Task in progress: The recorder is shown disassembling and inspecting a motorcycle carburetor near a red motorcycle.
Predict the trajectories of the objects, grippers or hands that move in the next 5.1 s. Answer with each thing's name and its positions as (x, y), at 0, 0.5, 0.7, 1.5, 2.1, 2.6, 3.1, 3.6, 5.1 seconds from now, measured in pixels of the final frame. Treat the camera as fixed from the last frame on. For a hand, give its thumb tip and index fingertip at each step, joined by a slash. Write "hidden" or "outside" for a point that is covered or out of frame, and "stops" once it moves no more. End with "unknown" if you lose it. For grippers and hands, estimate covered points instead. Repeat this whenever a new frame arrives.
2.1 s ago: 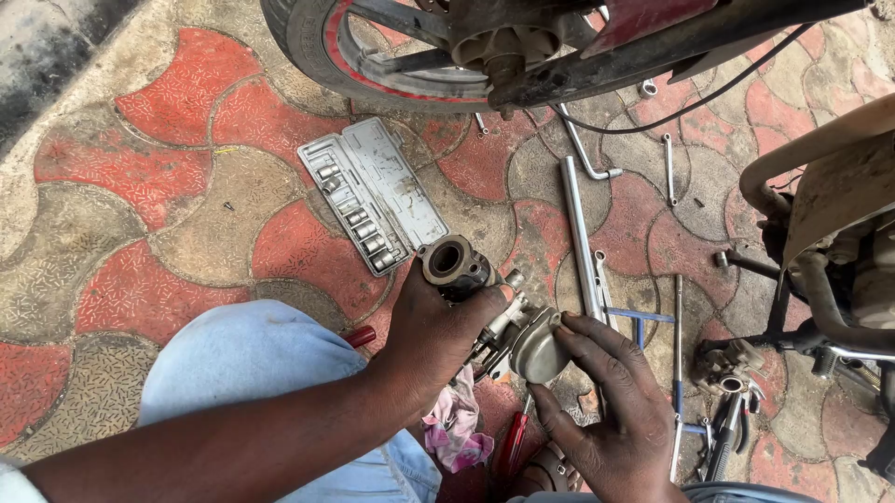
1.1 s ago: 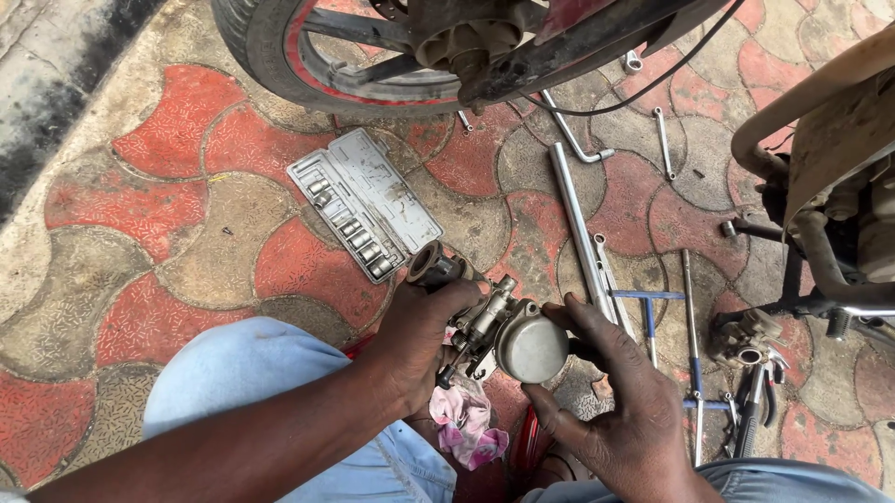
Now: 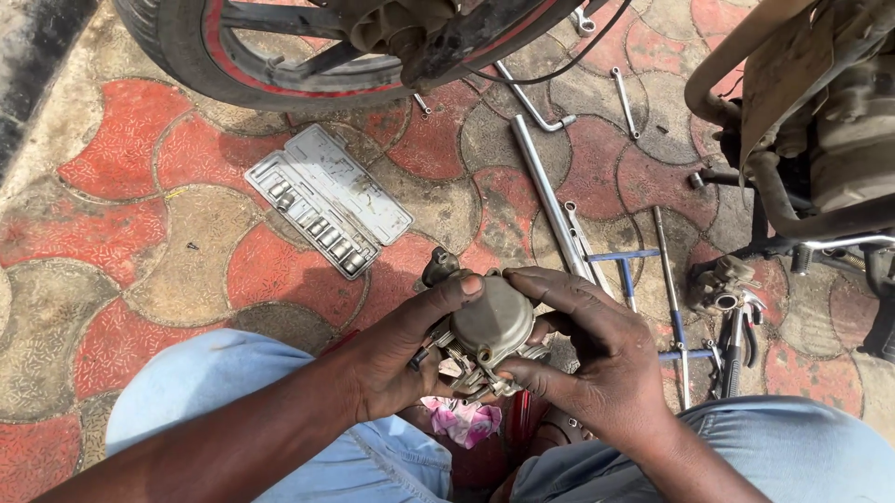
metal carburetor body with black intake flange: (473, 352) (493, 375) (494, 378) (496, 384) (499, 386) (462, 295) (516, 366) (519, 370) (510, 368)
round metal carburetor top cap: (491, 314) (493, 315) (493, 320) (485, 325) (492, 325) (487, 312) (477, 323) (483, 327) (597, 302)
left hand: (463, 279)/(502, 310) (466, 276)/(502, 329) (466, 278)/(496, 333) (476, 278)/(513, 346) (473, 280)/(504, 357) (471, 291)/(472, 264) (449, 282)/(531, 344) (461, 282)/(528, 346) (494, 490)/(516, 317)
right hand: (502, 375)/(515, 278) (509, 375)/(528, 291) (511, 375)/(530, 295) (513, 357)/(507, 311) (522, 361)/(510, 304) (498, 382)/(516, 278) (488, 393)/(523, 292) (492, 389)/(525, 289) (507, 477)/(565, 338)

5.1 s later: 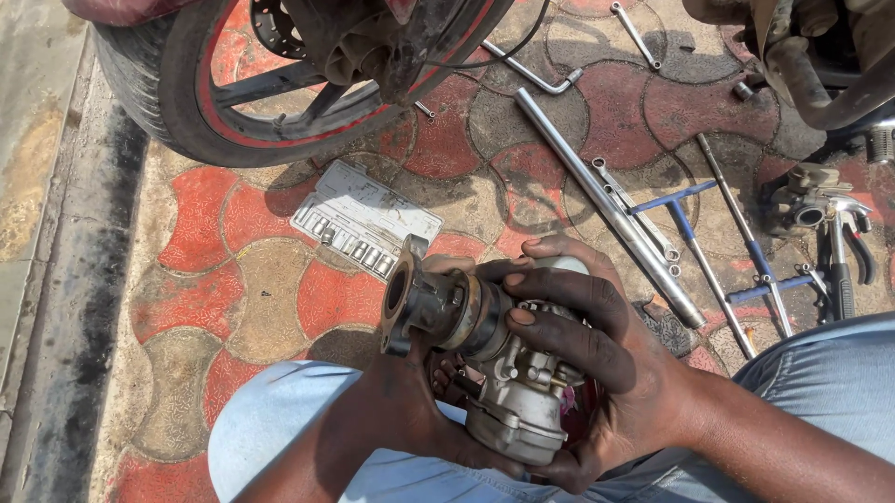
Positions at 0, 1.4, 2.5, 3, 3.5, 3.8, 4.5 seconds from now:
metal carburetor body with black intake flange: (496, 356) (499, 398) (522, 369) (522, 365) (518, 365) stops
round metal carburetor top cap: (562, 271) (553, 372) (542, 328) (564, 311) (579, 311) (560, 321) (529, 337)
left hand: (504, 478)/(506, 302) (497, 364)/(510, 353) (500, 333)/(522, 335) stops
right hand: (516, 463)/(519, 318) (557, 369)/(546, 317) (551, 331)/(542, 305) (583, 336)/(556, 287) (587, 300)/(571, 281) (589, 350)/(544, 298) (579, 363)/(513, 327)

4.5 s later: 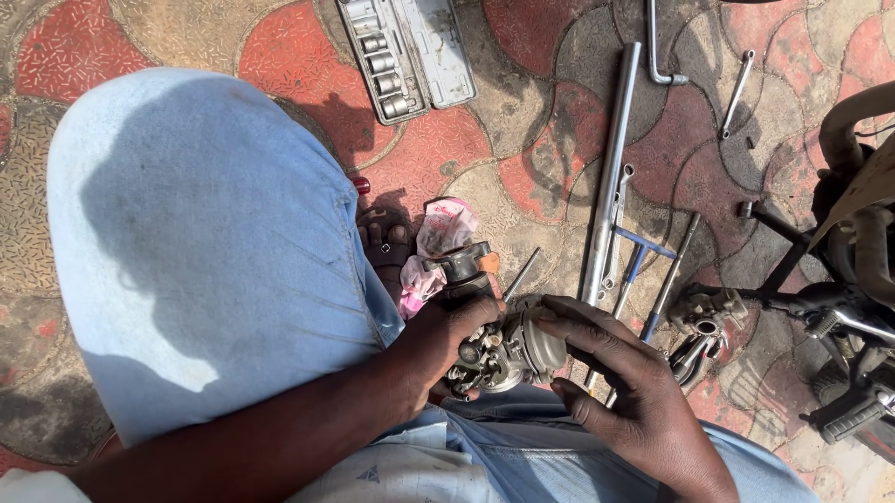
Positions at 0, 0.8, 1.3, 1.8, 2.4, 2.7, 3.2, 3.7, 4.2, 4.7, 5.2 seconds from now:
metal carburetor body with black intake flange: (478, 342) (494, 300) (494, 319) (490, 324) (518, 341) (519, 329) (518, 320) (490, 305) (493, 304) (486, 298) (461, 275)
round metal carburetor top cap: (543, 340) (557, 348) (558, 344) (572, 332) (579, 326) (599, 319) (582, 308) (561, 319) (564, 318) (564, 323) (570, 315)
left hand: (500, 307)/(503, 318) (515, 334)/(510, 314) (520, 346)/(496, 280) (529, 357)/(489, 266) (514, 359)/(487, 263) (508, 346)/(482, 279) (521, 341)/(477, 263) (513, 341)/(475, 254) (521, 336)/(481, 255) (517, 325)/(477, 252) (497, 302)/(490, 285)
right hand: (565, 397)/(543, 320) (559, 396)/(582, 324) (542, 385)/(577, 328) (555, 377)/(587, 319) (557, 362)/(600, 315) (565, 358)/(612, 309) (553, 364)/(592, 309) (546, 364)/(583, 300) (545, 358)/(585, 293) (548, 360)/(579, 291) (562, 357)/(604, 286)

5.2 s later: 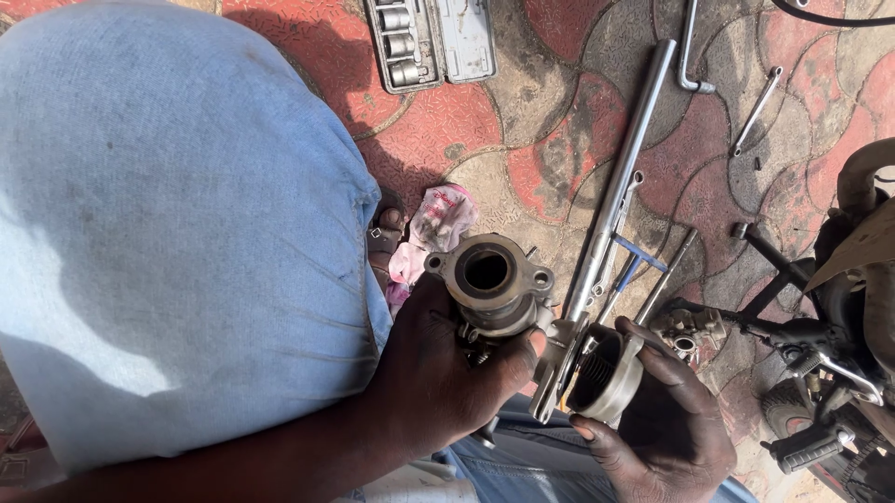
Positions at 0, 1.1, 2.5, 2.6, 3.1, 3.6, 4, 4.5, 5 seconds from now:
metal carburetor body with black intake flange: (501, 310) (508, 334) (517, 332) (513, 330) (512, 332) (524, 337) (523, 336) (531, 357) (525, 361)
round metal carburetor top cap: (606, 374) (650, 444) (657, 413) (663, 410) (654, 405) (608, 393) (600, 394) (606, 409) (597, 413)
metal coil spring: (593, 373) (625, 421) (639, 399) (641, 395) (626, 392) hidden hidden hidden hidden
left hand: (539, 352)/(532, 328) (516, 355)/(513, 283) (526, 349)/(521, 295) (523, 348)/(523, 316) (538, 356)/(527, 334) (558, 374)/(550, 338) (554, 375)/(545, 349) (566, 397)/(557, 325) (566, 400)/(549, 322)
right hand: (589, 420)/(650, 351) (612, 496)/(718, 424) (679, 472)/(682, 369) (687, 471)/(686, 367) (644, 469)/(691, 373) (575, 443)/(632, 370) (572, 443)/(621, 368) (576, 452)/(634, 387) (569, 458)/(623, 391)

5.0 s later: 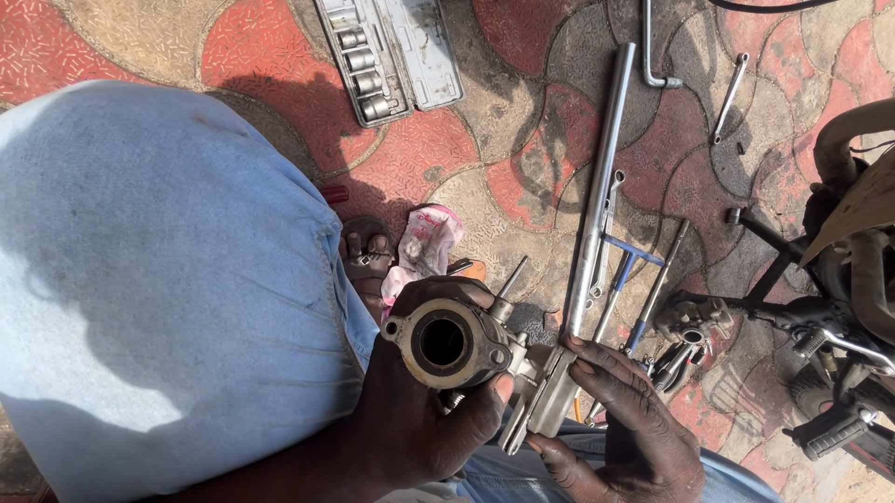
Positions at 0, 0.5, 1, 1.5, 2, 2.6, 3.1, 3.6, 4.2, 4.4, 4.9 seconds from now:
metal carburetor body with black intake flange: (461, 356) (469, 366) (503, 399) (508, 405) (463, 360) (523, 361) (534, 354) (536, 353) (520, 363) (529, 367) hidden
round metal carburetor top cap: (555, 394) (561, 389) (571, 396) (578, 414) (542, 410) (567, 428) (562, 416) (555, 434) (545, 434) (562, 442) hidden
left hand: (501, 386)/(482, 315) (513, 398)/(491, 350) (531, 404)/(503, 314) (535, 424)/(516, 322) (486, 395)/(472, 318) (546, 419)/(531, 362) (554, 422)/(528, 363) (541, 437)/(522, 348) (564, 459)/(542, 381) (588, 467)/(555, 359) unknown
right hand: (537, 442)/(575, 368) (542, 430)/(585, 363) (551, 429)/(604, 376) (554, 444)/(601, 381) (519, 462)/(561, 372) (539, 466)/(591, 390) (552, 453)/(597, 388) (543, 457)/(601, 397) (516, 459)/(568, 393) (516, 456)/(568, 393) (504, 255)/(514, 238)

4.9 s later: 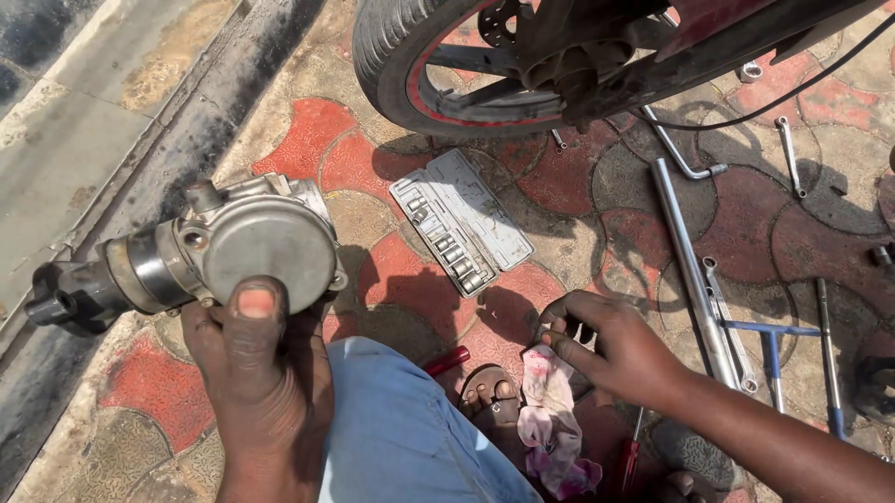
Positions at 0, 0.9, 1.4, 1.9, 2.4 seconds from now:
metal carburetor body with black intake flange: (182, 258) (295, 223) (358, 244) (315, 234) (411, 226)
round metal carburetor top cap: (270, 256) (215, 245) (263, 272) hidden hidden
left hand: (247, 293)/(240, 233) (208, 255)/(293, 197) (226, 285)/(329, 235) (332, 238)/(405, 231) (348, 164)/(419, 184)
right hand: (552, 344)/(557, 328) (373, 298)/(374, 295) (402, 291)/(397, 265) (547, 402)/(551, 387) (559, 415)/(563, 418)

